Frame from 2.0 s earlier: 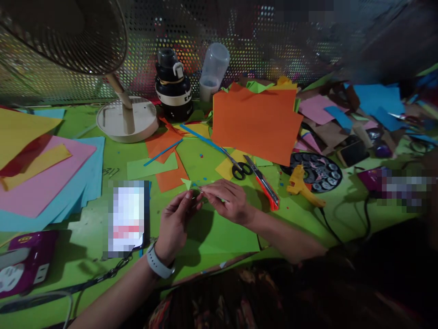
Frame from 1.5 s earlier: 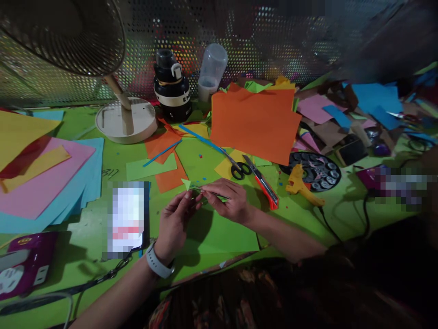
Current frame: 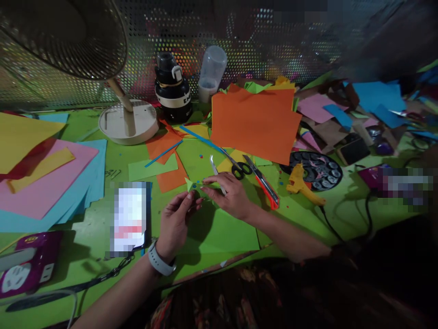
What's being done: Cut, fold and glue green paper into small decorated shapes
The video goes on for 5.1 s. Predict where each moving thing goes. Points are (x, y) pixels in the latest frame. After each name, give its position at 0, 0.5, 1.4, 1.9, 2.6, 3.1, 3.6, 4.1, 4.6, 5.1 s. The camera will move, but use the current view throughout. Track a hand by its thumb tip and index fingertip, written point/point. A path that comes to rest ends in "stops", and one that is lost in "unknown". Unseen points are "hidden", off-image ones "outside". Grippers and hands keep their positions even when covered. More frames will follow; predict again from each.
small green paper cutout: (194, 186) (204, 196) (209, 206) (212, 206) (206, 210) (208, 207) (208, 206) (204, 190) (177, 178) (174, 176)
metal tweezers: (217, 175) (216, 178) (219, 184) (219, 187) (215, 185) (217, 181) (215, 183) (227, 172) (240, 176) (236, 189)
left hand: (193, 196)/(192, 193) (197, 200)/(200, 189) (207, 213)/(207, 208) (209, 213)/(207, 215) (195, 198)/(198, 210) (199, 201)/(197, 210) (202, 204)/(197, 211) (204, 203)/(200, 194) (176, 187)/(172, 184) (173, 186)/(167, 186)
right hand: (206, 186)/(203, 182) (213, 196)/(207, 189) (219, 203)/(210, 198) (217, 206)/(208, 202) (215, 204)/(208, 198) (215, 201)/(208, 194) (214, 202)/(207, 195) (216, 186)/(212, 178) (239, 183)/(233, 184) (276, 180)/(271, 181)

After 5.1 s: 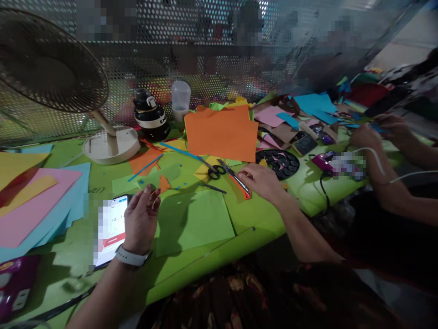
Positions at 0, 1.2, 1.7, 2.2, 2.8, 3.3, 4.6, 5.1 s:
small green paper cutout: (152, 181) (150, 180) (156, 183) (160, 186) stops
yellow hot glue gun: hidden (270, 173) (236, 161) (195, 187) stops
left hand: (152, 189)/(147, 190) (151, 189)/(146, 189) (157, 191)/(156, 191) (166, 194)/(166, 192) stops
right hand: (240, 173)/(239, 176) (272, 181)/(273, 172) (228, 171)/(227, 169) (189, 198)/(191, 196) (190, 200)/(192, 197) (190, 199)/(192, 196) (190, 199)/(195, 198) (189, 199)/(195, 197)

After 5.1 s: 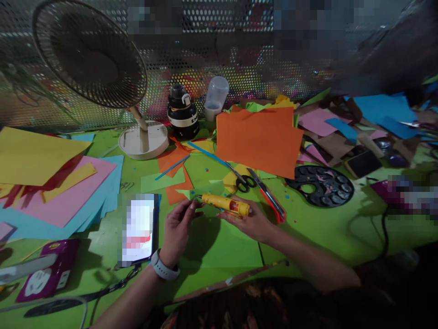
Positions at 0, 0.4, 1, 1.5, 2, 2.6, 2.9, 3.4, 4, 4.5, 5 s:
small green paper cutout: (190, 195) (189, 194) (183, 188) (179, 187) (178, 187) (181, 187) stops
metal tweezers: (241, 202) (241, 202) (241, 202) (241, 200) (241, 186) (227, 196) (227, 186) (224, 190) (223, 190) (224, 189) (221, 196)
yellow hot glue gun: (226, 204) (233, 202) (300, 190) (298, 194) stops
left hand: (196, 205)/(197, 202) (194, 205)/(194, 201) (181, 198)/(178, 195) (178, 196)/(175, 193) (178, 196)/(175, 193) (181, 196)/(179, 194) stops
right hand: (219, 217)/(225, 213) (226, 215)/(232, 211) (296, 198)/(305, 182) (241, 204)/(243, 200) (239, 191)/(236, 187) (218, 198)/(215, 198) (221, 187)/(218, 184) (219, 190)/(214, 188) (219, 191)/(214, 190) (220, 192)/(215, 188) (217, 198)/(211, 194)

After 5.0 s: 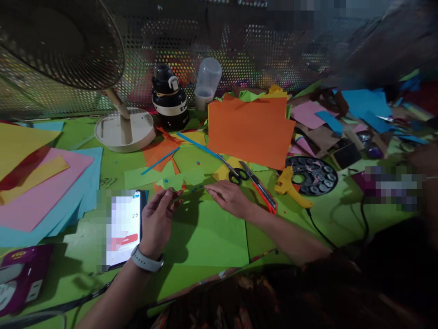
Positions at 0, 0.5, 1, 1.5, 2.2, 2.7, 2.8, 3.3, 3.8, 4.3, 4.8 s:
metal tweezers: (214, 190) (215, 189) (214, 190) (214, 187) (217, 192) (231, 183) (232, 180) (228, 184) (230, 183) (226, 188) (224, 189)
right hand: (209, 192)/(203, 188) (211, 190)/(204, 186) (209, 192)/(203, 189) (210, 190)/(202, 181) (212, 194)/(204, 189) (224, 187)/(219, 185) (225, 184)/(221, 183) (222, 185)/(217, 185) (223, 185)/(219, 187) (220, 188)/(216, 189) (219, 189)/(215, 188)

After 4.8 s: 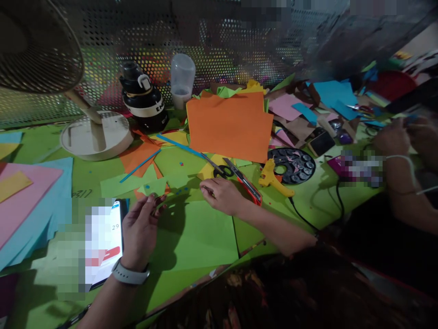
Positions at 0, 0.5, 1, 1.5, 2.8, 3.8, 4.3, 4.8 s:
small green paper cutout: (153, 188) (154, 189) (153, 189) (156, 190) (174, 196) (175, 197) (178, 198) (181, 200)
metal tweezers: (207, 189) (208, 189) (205, 191) (213, 184) (202, 195) (202, 195) (204, 199) (204, 199)
left hand: (153, 199)/(151, 197) (154, 198)/(152, 196) (154, 199)/(152, 196) (159, 200)/(156, 198) (175, 206)/(174, 204) (177, 207)/(176, 205) (181, 208)/(180, 207) (184, 211)/(183, 208)
right hand: (203, 189)/(200, 189) (204, 189)/(199, 187) (203, 191)/(198, 189) (205, 188)/(200, 183) (196, 198)/(192, 191) (195, 198)/(191, 189) (197, 203)/(193, 199) (198, 202)/(191, 195)

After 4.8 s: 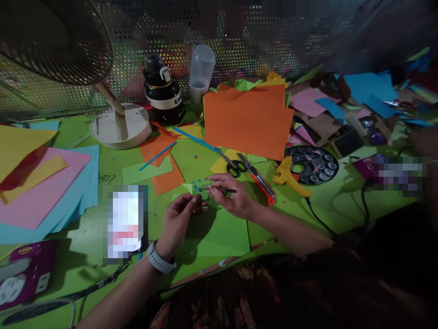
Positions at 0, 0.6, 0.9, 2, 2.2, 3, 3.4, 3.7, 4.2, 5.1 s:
small green paper cutout: (195, 189) (194, 189) (194, 188) (193, 193) (202, 194) (200, 195) (198, 196) (204, 195) (182, 186) (197, 185)
metal tweezers: (218, 189) (217, 191) (219, 191) (213, 182) (222, 181) (220, 178) (216, 179) (220, 177) (233, 166) (231, 178)
left hand: (198, 199)/(196, 198) (197, 200)/(194, 197) (197, 199)/(195, 197) (199, 201)/(195, 204) (197, 202)/(196, 197) (200, 204)/(199, 199) (201, 205)/(196, 204) (201, 205)/(199, 201) (184, 195)/(181, 191) (189, 196)/(192, 198)
right hand: (212, 192)/(206, 185) (210, 194)/(203, 185) (212, 193)/(205, 187) (206, 197)/(198, 190) (210, 194)/(202, 185) (211, 192)/(204, 184) (208, 195)/(202, 188) (212, 193)/(205, 186) (226, 186)/(223, 179) (220, 182)/(219, 183)

